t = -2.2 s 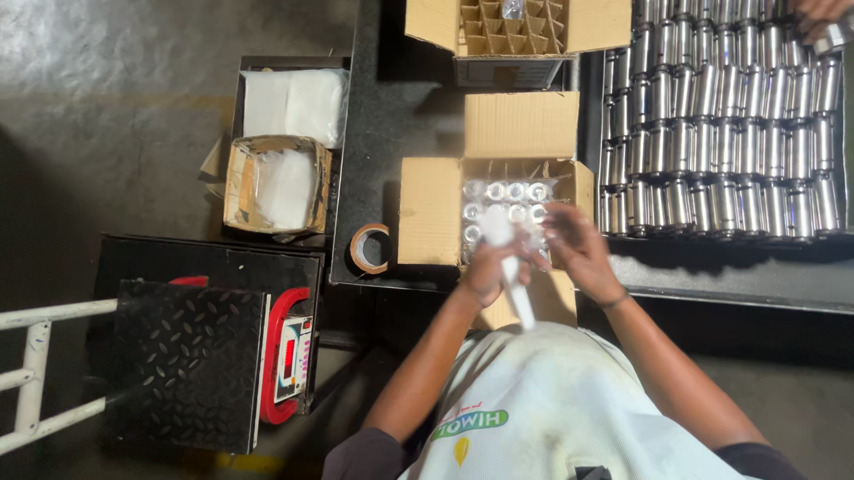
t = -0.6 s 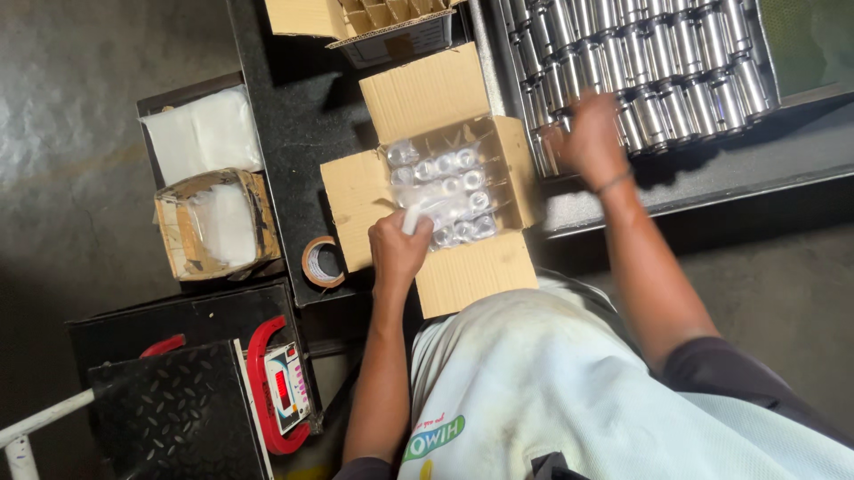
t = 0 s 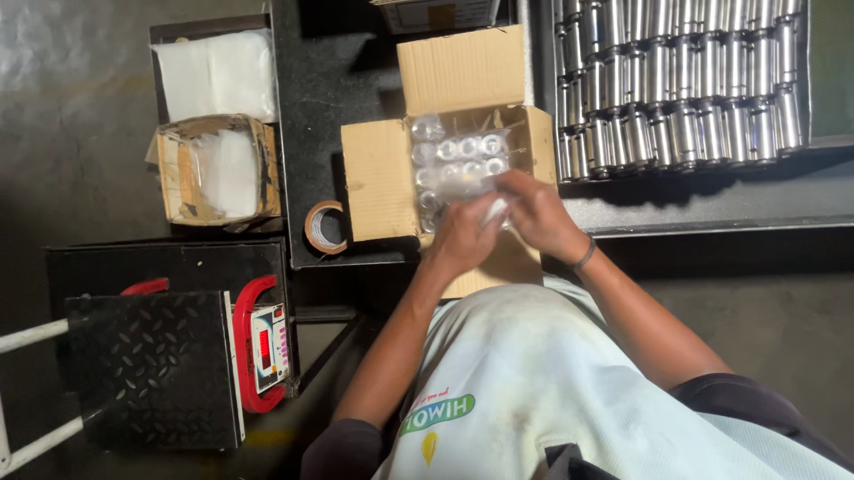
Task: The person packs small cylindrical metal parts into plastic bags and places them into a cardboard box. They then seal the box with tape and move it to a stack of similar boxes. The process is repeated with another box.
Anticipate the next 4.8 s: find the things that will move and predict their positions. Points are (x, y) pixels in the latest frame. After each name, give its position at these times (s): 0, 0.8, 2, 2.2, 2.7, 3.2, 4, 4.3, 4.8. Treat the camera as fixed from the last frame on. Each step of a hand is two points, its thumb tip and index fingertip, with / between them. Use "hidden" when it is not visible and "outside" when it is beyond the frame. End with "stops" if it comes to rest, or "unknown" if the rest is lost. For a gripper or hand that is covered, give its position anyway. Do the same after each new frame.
bundle of plastic bags: (491, 213) (435, 244) (461, 192) (488, 206) (438, 245) (439, 226) (429, 192) (442, 194) (441, 212)
metal cylinder: (491, 191) (443, 126) stops
metal cylinder: hidden hidden (533, 184) (500, 197) (466, 122) stops
metal cylinder: hidden hidden hidden hidden hidden hidden (611, 84) (600, 84) (483, 212)
left hand: (495, 211)/(496, 196) (442, 215)/(439, 205) (480, 185)/(472, 192) (502, 207)/(503, 209) (437, 204)/(442, 208) (457, 203)/(452, 196) (443, 188)/(439, 204) (458, 187)/(454, 187) (447, 179)/(455, 176)
right hand: (497, 198)/(493, 185) (467, 184)/(470, 177) (553, 197)/(544, 190) (506, 205)/(500, 184) (463, 120)/(469, 106) (475, 131)/(483, 106) (540, 164)/(566, 126) (584, 94)/(601, 122) (490, 202)/(483, 189)

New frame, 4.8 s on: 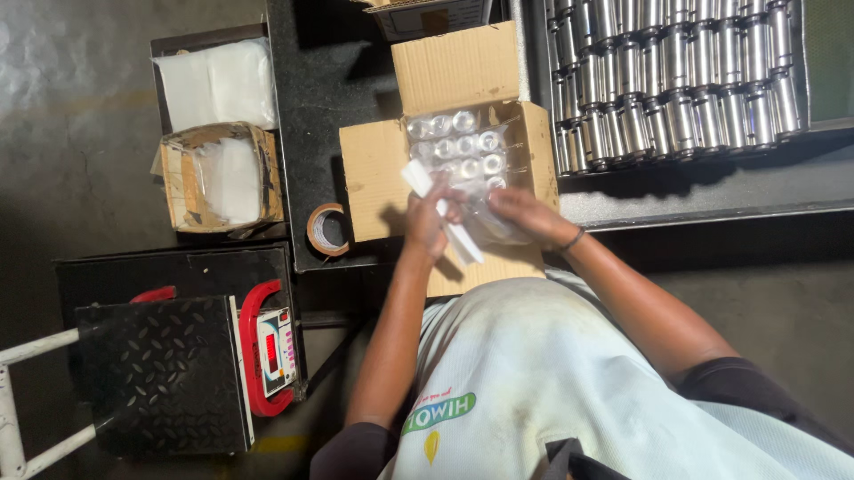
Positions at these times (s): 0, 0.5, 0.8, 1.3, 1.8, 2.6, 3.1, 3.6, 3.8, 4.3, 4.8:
bundle of plastic bags: (442, 211) (440, 240) (441, 248) (442, 243) (437, 225) (463, 197) (519, 210) (448, 241) (457, 240) (452, 220) (456, 195)
metal cylinder: (483, 208) (490, 122) (486, 126) (482, 116) stops
metal cylinder: hidden hidden hidden hidden (640, 127) (651, 129) (506, 192) (523, 210) stops
left hand: (446, 178)/(454, 174) (446, 207)/(451, 207) (445, 210)/(452, 215) (453, 216)/(454, 211) (428, 201)/(435, 191) (476, 201)/(469, 195) (522, 214)/(525, 212) (454, 203)/(454, 205) (463, 218)/(471, 212) (479, 197)/(473, 199) (473, 193)/(465, 200)
right hand: (489, 199)/(483, 187) (476, 120)/(480, 107) (473, 120)/(488, 103) (474, 91)/(497, 77) (460, 197)/(470, 177) (608, 152)/(643, 143) (529, 215)/(523, 189) (519, 239)/(510, 214) (520, 211)/(531, 198) (510, 199)/(514, 186) (578, 155)/(599, 159)

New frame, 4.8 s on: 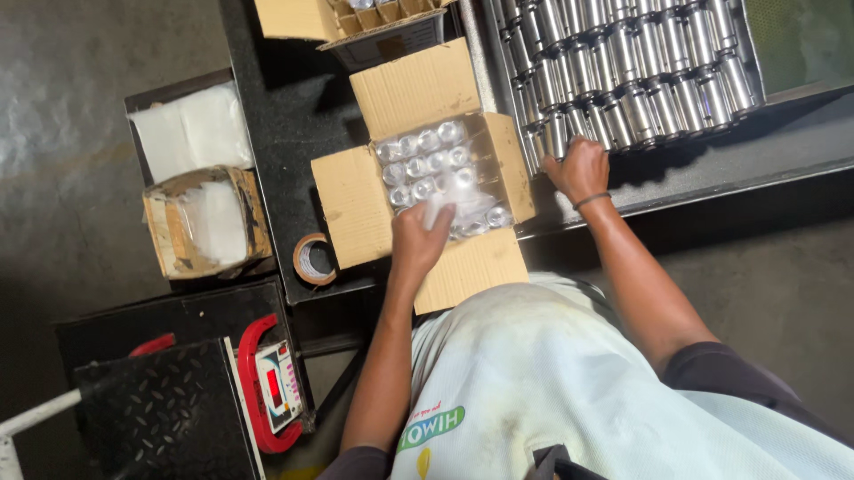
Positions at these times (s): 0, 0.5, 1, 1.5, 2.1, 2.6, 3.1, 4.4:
bundle of plastic bags: (434, 211) (471, 221) (491, 242) (481, 227) (436, 250) (441, 249) (434, 226) (432, 246)
metal cylinder: (582, 133) (488, 207) (475, 218) (470, 208) (497, 201) (498, 189) stops
left hand: (449, 207)/(443, 214) (492, 216)/(497, 227) (503, 246)/(503, 244) (499, 224)/(499, 228) (427, 203)/(433, 214) (443, 227)/(451, 219) (453, 207)/(444, 204) (425, 202)/(432, 210)
right hand: (551, 155)/(572, 156) (507, 210)/(494, 195) (527, 183)/(515, 186) (501, 227)/(487, 206) (497, 209)/(494, 188) (501, 183)/(488, 167) (508, 207)/(512, 188) (485, 182)/(485, 161)

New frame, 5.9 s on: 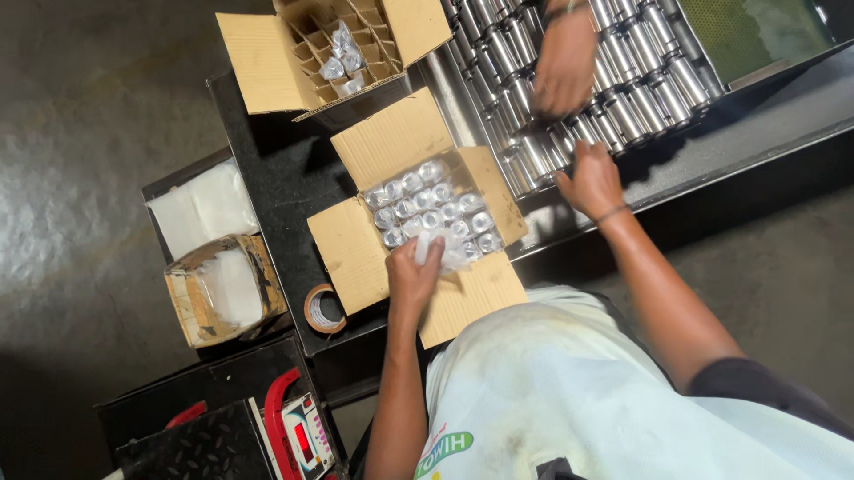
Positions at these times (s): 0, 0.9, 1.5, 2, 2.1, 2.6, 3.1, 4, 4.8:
bundle of plastic bags: (426, 249) (439, 280) (431, 282) (439, 262) (448, 259) (429, 246) (416, 245) (432, 293) (412, 320)
metal cylinder: (586, 139) (476, 230) (457, 185) stops
metal cylinder: hidden hidden hidden hidden hidden (545, 91) (559, 82) (465, 157) (465, 156)
left hand: (439, 240)/(437, 247) (418, 233)/(428, 246) (433, 255)/(432, 244) (439, 230)/(442, 225) (456, 232)/(460, 229) (455, 238)/(442, 238) (430, 238)/(429, 245) (415, 247)/(424, 255) (428, 318)/(412, 309)
right hand: (556, 176)/(577, 151) (470, 205)/(468, 212) (438, 206)/(441, 185) (471, 228)/(478, 216) (469, 237)/(462, 211) (475, 240)/(459, 184) (532, 119)/(558, 92) (460, 164)/(470, 139) (476, 254)/(473, 223)

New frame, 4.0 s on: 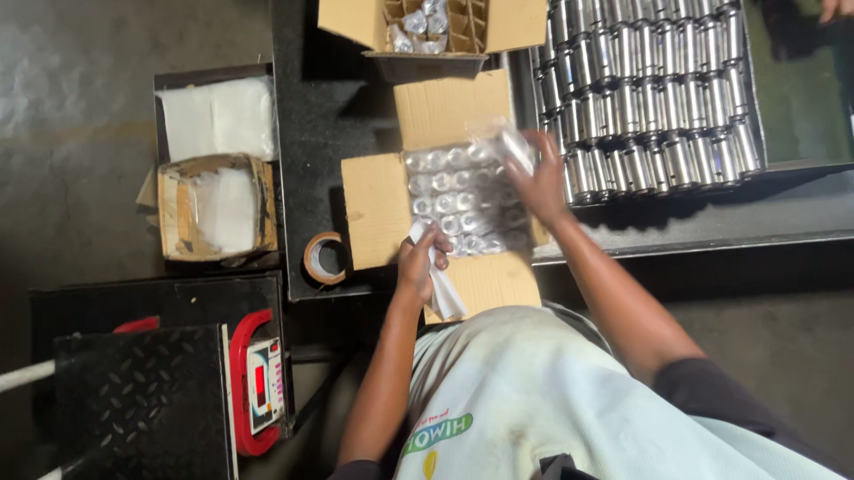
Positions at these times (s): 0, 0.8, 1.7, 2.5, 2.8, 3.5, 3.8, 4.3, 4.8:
cardboard box with dividers: (467, 201) (467, 201) (440, 255) (430, 257) (433, 259) (440, 257) stops
brown tape roll: (326, 257) (326, 257) (326, 257) (326, 257) (326, 257) (326, 257) (326, 255) (430, 209) (440, 236)
bundle of plastic bags: (436, 273) (407, 295) (347, 251) (384, 270) (387, 266) (405, 294) (388, 304) (396, 291) (395, 288)
left hand: (434, 224)/(439, 234) (423, 297)/(409, 284) (388, 265)/(328, 229) (410, 264)/(407, 228) (413, 249)/(415, 214) (448, 280)/(436, 253) (439, 271)/(428, 242) (446, 266)/(422, 241) (455, 260)/(437, 235)
right hand: (507, 156)/(524, 135) (486, 250)/(491, 220) (496, 180)/(499, 153) (438, 316)/(436, 261) (483, 263)/(512, 230) (452, 243)/(452, 215) (336, 281)/(330, 263) (433, 234)/(431, 211) (441, 238)/(442, 225)

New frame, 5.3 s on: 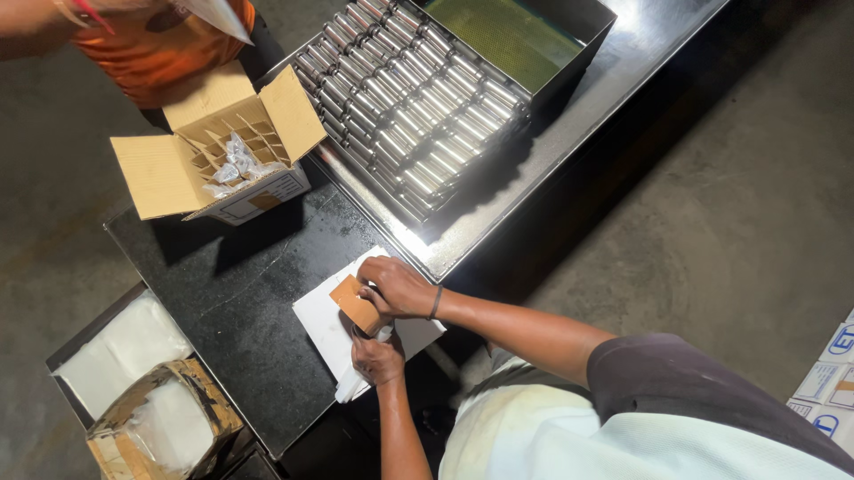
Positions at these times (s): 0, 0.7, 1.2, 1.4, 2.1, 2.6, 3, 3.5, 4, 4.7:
brown tape roll: (358, 304) (362, 305) (360, 304) (360, 305) (361, 306) (361, 306) (358, 303) (376, 294) (381, 306) (384, 303)
bundle of plastic bags: (358, 375) (361, 370) (360, 371) (360, 373) (360, 374) (359, 375) (357, 372) (368, 369) (366, 373) (377, 370)
left hand: (393, 317)/(362, 313) (390, 313)/(370, 316) (395, 313)/(373, 318) (395, 312)/(371, 317) (397, 313)/(370, 319) (397, 313)/(370, 319) (393, 310)/(367, 315) (406, 313)/(386, 328) (407, 310)/(380, 305) (416, 313)/(396, 316)
right hand: (359, 294)/(369, 286) (355, 255)/(359, 262) (371, 275)/(369, 267) (377, 278)/(373, 269) (372, 283)/(358, 253) (365, 272)/(361, 257) (383, 297)/(372, 247) (425, 200)/(419, 174) (359, 293)/(349, 285) (354, 281)/(350, 274)

